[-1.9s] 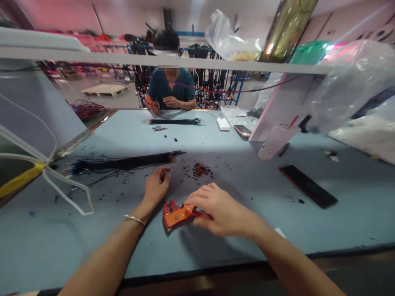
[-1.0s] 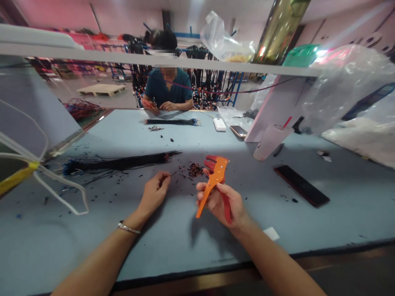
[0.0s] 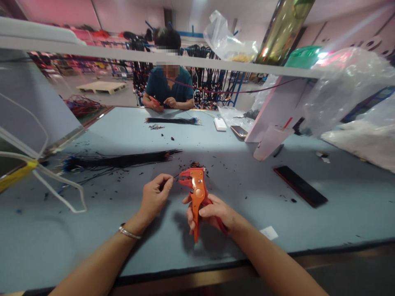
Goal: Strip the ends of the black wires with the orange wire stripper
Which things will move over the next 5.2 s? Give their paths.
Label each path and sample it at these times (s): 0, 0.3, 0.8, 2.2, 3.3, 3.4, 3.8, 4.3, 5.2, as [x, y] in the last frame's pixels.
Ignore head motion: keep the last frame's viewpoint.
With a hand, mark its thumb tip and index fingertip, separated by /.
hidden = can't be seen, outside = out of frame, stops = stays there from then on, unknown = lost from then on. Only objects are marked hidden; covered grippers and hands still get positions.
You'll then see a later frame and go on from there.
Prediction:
orange and red wire stripper: [199, 195] [200, 193] [199, 197] [200, 200] [198, 200] [197, 200] [197, 198] [196, 196] [204, 188]
short black wire: [174, 178] [175, 178] [179, 183] [178, 187] [177, 186] [177, 186] [176, 184] [176, 182] [174, 181]
left hand: [172, 179]/[174, 183] [173, 180]/[175, 181] [177, 184]/[179, 187] [177, 188]/[179, 192] [176, 187]/[179, 190] [175, 186]/[178, 191] [175, 185]/[177, 190] [175, 184]/[177, 189] [172, 182]/[170, 189]
right hand: [199, 214]/[187, 203] [201, 208]/[189, 203] [198, 214]/[190, 210] [193, 212]/[196, 217] [188, 211]/[195, 219] [188, 212]/[195, 218] [185, 211]/[194, 218] [185, 205]/[192, 210] [208, 213]/[193, 194]

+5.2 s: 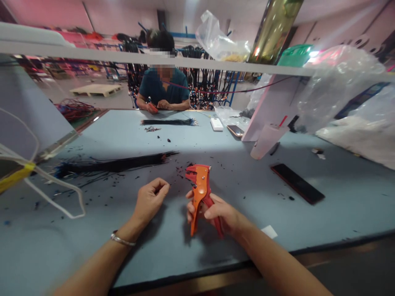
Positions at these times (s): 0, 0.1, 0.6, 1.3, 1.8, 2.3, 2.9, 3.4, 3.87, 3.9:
orange and red wire stripper: [201, 191] [203, 191] [189, 207] [196, 196] [207, 182] [192, 193] [190, 196] [186, 201] [188, 203] [189, 202]
short black wire: [171, 184] [172, 185] [175, 187] [179, 189] [174, 184] [176, 188] [177, 193] hidden hidden hidden
left hand: [169, 185]/[167, 192] [170, 186]/[168, 193] [179, 189]/[175, 192] [180, 190]/[181, 193] [173, 185]/[173, 191] [176, 190]/[174, 198] [177, 195]/[173, 204] [182, 196]/[178, 201] [184, 202]/[184, 199] [185, 203]/[184, 199]
right hand: [206, 216]/[191, 197] [205, 222]/[188, 195] [196, 208]/[189, 195] [197, 205]/[190, 188] [207, 207]/[197, 179] [193, 219]/[182, 199] [193, 218]/[187, 211] [194, 216]/[182, 196] [197, 209]/[189, 191] [197, 209]/[189, 192]

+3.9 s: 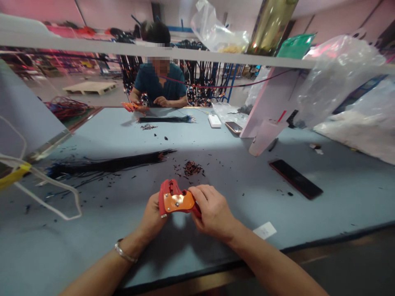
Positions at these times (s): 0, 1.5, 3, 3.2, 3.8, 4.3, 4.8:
orange and red wire stripper: [186, 201] [185, 194] [196, 190] [197, 187] [194, 193] [193, 195] [193, 198]
left hand: [182, 202]/[181, 198] [177, 188]/[171, 198] [170, 180]/[169, 182] [169, 181]/[169, 184] [168, 180]/[168, 185] [169, 182]/[170, 189] [170, 184]/[170, 192]
right hand: [195, 208]/[187, 191] [188, 201]/[190, 197] [197, 200]/[188, 200] [197, 200]/[190, 198] [198, 214]/[187, 206] [197, 219]/[186, 209] [194, 223]/[187, 214]

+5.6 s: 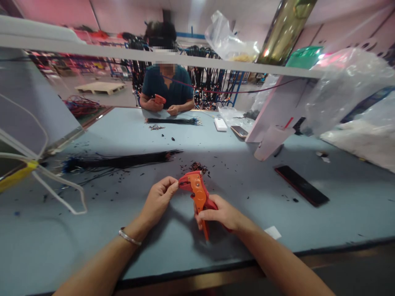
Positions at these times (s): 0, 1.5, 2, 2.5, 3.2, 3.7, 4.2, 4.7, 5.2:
orange and red wire stripper: [201, 197] [198, 198] [196, 195] [201, 188] [199, 191] [194, 199] [192, 199] [194, 197] [191, 194]
left hand: [178, 182]/[178, 190] [177, 182]/[177, 188] [175, 181]/[176, 186] [172, 178]/[172, 183] [171, 181]/[169, 189] [185, 189]/[183, 190] [189, 195]/[187, 193] [191, 197]/[190, 196] [188, 194]/[183, 196]
right hand: [196, 217]/[197, 214] [190, 214]/[196, 217] [185, 211]/[193, 215] [193, 203]/[197, 206] [195, 213]/[195, 206] [200, 208]/[194, 193] [199, 204]/[194, 189] [200, 203]/[195, 191] [197, 200]/[194, 193]

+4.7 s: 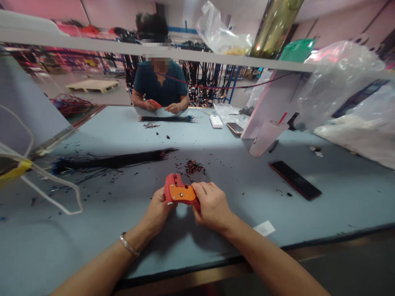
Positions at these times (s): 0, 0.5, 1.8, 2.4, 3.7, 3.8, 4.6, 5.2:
orange and red wire stripper: [188, 195] [186, 192] [194, 175] [199, 185] [194, 192] [194, 192] [192, 196] [192, 197]
left hand: [185, 196]/[185, 195] [182, 192]/[178, 194] [177, 181]/[179, 186] [171, 178]/[170, 181] [171, 182]/[169, 187] [171, 182]/[170, 186] [171, 182]/[171, 188] [171, 184]/[172, 189]
right hand: [195, 202]/[190, 190] [192, 199]/[189, 191] [192, 190]/[192, 188] [200, 202]/[192, 198] [195, 213]/[188, 208] [196, 214]/[188, 208] [193, 219]/[187, 213] [191, 218]/[189, 213]

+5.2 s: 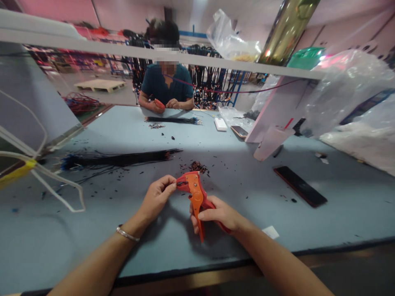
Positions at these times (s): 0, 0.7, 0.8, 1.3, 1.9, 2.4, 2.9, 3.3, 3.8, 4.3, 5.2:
right hand: [196, 218]/[193, 214] [197, 217]/[199, 218] [197, 217]/[199, 218] [197, 210]/[202, 215] [194, 210]/[201, 215] [195, 215]/[196, 217] [196, 212]/[196, 212] [196, 213]/[195, 213] [196, 212]/[198, 214] [195, 212]/[198, 214] [187, 210]/[195, 218]

